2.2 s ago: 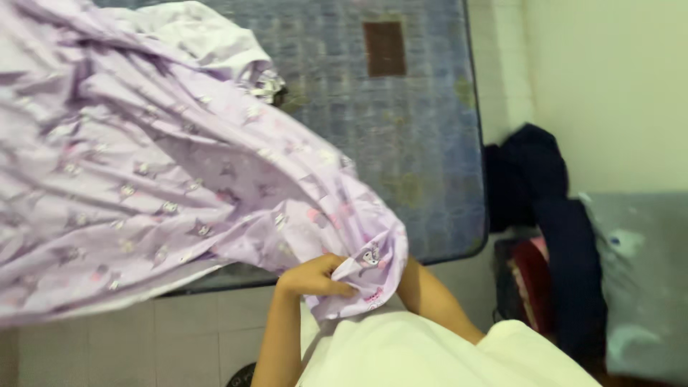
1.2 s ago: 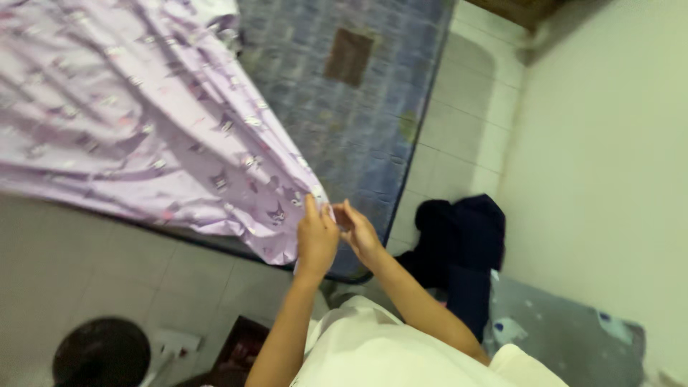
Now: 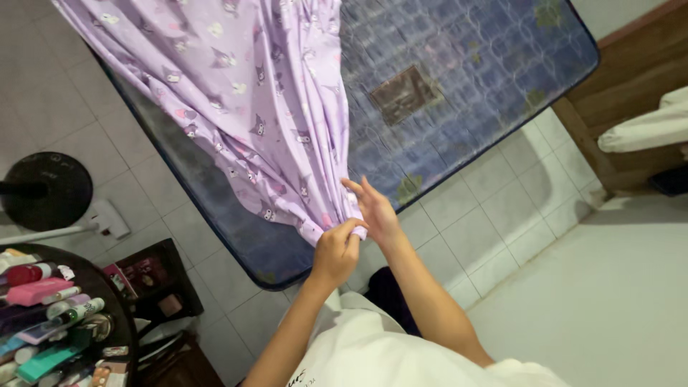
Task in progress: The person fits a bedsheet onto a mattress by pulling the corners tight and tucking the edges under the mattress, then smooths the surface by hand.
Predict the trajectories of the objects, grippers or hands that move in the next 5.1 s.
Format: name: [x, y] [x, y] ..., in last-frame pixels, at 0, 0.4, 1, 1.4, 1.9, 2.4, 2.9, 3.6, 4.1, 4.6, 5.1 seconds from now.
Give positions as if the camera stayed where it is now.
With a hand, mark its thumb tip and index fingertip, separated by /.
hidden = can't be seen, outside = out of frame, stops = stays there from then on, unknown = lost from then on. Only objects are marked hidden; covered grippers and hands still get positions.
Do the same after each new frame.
purple cartoon-print bedsheet: [247, 86] [268, 64] [394, 45] [426, 33] outside outside outside outside [487, 5] [451, 45] [406, 57]
left hand: [354, 232]/[363, 222] [341, 240]/[343, 237] [532, 172]/[528, 131] [564, 171]/[561, 167] [621, 77]/[599, 72] [617, 65]/[612, 56] [628, 71]/[618, 66] [600, 77]/[598, 72] [603, 95]/[597, 92] [544, 141]/[538, 137] [476, 172]/[475, 169]
right hand: [364, 182]/[342, 184] [459, 103]/[433, 91] [563, 118]/[575, 95] [592, 92]/[581, 81] [618, 116]/[604, 104] [572, 71]/[558, 70] [623, 14]/[611, 10] [596, 63]/[589, 69] [561, 86]/[555, 87] [497, 131]/[491, 133] [477, 150]/[471, 152]

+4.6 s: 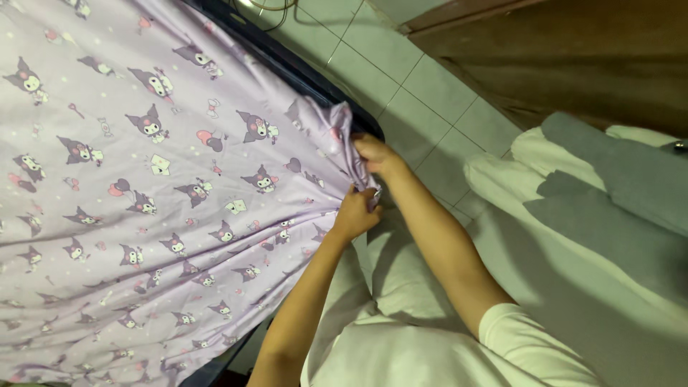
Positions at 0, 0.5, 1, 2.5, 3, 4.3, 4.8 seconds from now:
purple cartoon-print bedsheet: [151, 193] [151, 190] [144, 182] [135, 236] [121, 231] [155, 255] [187, 278]
left hand: [378, 206]/[375, 191] [337, 220]/[340, 206] [334, 227]/[335, 222] [281, 263]/[279, 251] [263, 252]/[257, 237] [195, 328]/[190, 325] [195, 339]/[189, 328]
right hand: [350, 141]/[345, 144] [349, 154]/[344, 157] [353, 167]/[347, 166] [307, 221]/[300, 213] [308, 226]/[298, 213] [280, 257]/[286, 251] [264, 284]/[269, 284]

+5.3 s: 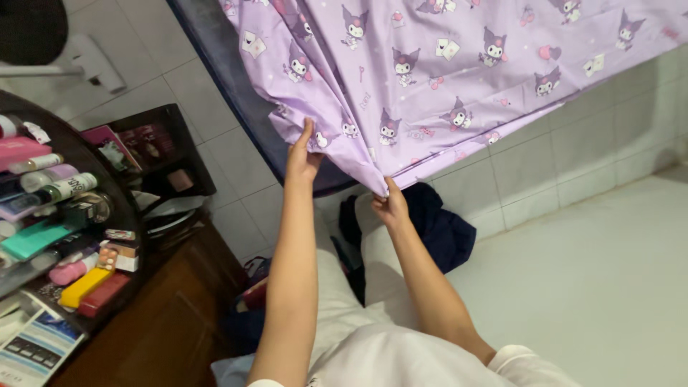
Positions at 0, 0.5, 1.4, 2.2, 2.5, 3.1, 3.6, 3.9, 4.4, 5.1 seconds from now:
purple cartoon-print bedsheet: [430, 70] [407, 77] [382, 106] [390, 99] [399, 83] outside stops
left hand: [306, 123]/[314, 119] [264, 153]/[274, 136] [284, 174]/[271, 171] [271, 179]/[273, 187] [291, 182]/[289, 187] [283, 195]/[279, 201] [159, 188]/[161, 189] [95, 148]/[107, 151] outside outside
right hand: [386, 177]/[382, 184] [370, 184]/[373, 191] [349, 170]/[345, 166] [337, 199]/[339, 196] [341, 193]/[339, 198] [337, 182]/[340, 180] [228, 174]/[234, 160] [158, 123]/[164, 107] outside outside

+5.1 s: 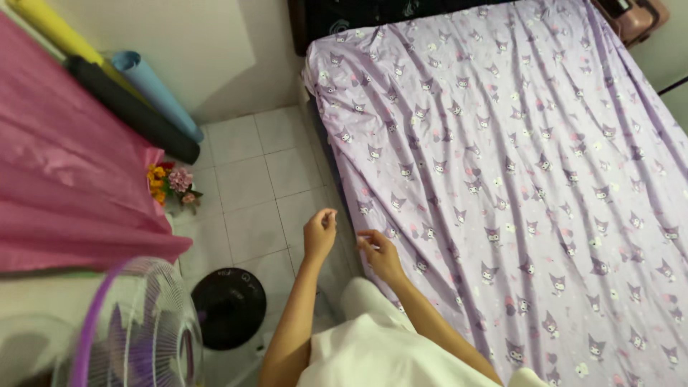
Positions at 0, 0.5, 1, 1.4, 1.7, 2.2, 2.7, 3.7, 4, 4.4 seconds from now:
purple cartoon-print bedsheet: [521, 183] [521, 183] [521, 183] [521, 183] [521, 183] [351, 109] [346, 118] [364, 111] [368, 114] [394, 121]
left hand: [333, 212]/[334, 211] [284, 121]/[285, 122] [271, 60]/[271, 62] [295, 55]/[297, 56] [299, 62]/[300, 63] [302, 58]/[303, 69] [299, 74]/[296, 77] [312, 86]/[313, 100] [308, 109]/[309, 113] [323, 139]/[325, 141]
right hand: [361, 242]/[358, 235] [326, 126]/[323, 125] [304, 70]/[304, 73] [312, 66]/[311, 68] [309, 82]/[306, 79] [301, 91]/[303, 93] [304, 88]/[303, 94] [325, 132]/[325, 133] [315, 130]/[315, 134] [331, 166]/[331, 174]

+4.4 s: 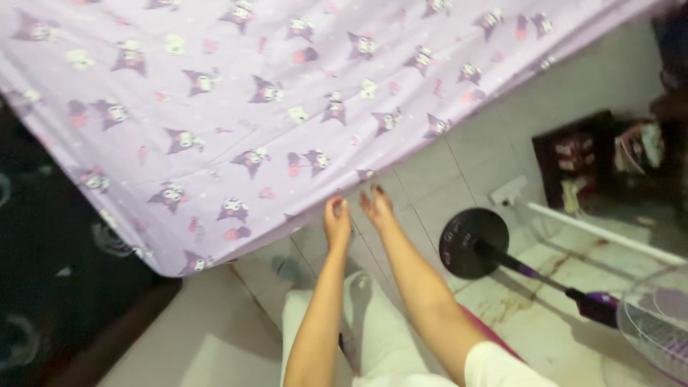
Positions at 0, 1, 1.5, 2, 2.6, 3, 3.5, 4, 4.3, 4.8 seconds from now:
purple cartoon-print bedsheet: [279, 97] [279, 97] outside outside outside outside outside outside outside outside
left hand: [344, 204]/[341, 200] [492, 140]/[490, 134] [545, 85]/[546, 77] [603, 52]/[602, 47] outside outside outside outside outside outside
right hand: [371, 183]/[373, 179] [486, 143]/[478, 143] [534, 70]/[530, 74] [572, 86]/[563, 93] outside outside outside outside outside outside

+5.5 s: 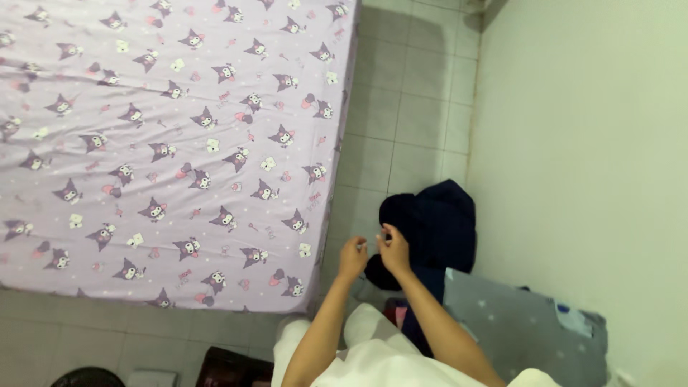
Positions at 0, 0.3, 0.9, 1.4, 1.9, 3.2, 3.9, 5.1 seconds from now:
purple cartoon-print bedsheet: [167, 151] [167, 151] [167, 151] [167, 151] [167, 151] outside outside outside
left hand: [364, 243]/[362, 238] [367, 212]/[366, 208] [373, 68]/[372, 67] outside outside outside outside outside
right hand: [376, 237]/[384, 225] [382, 203]/[387, 192] [403, 72]/[407, 67] outside outside outside outside outside

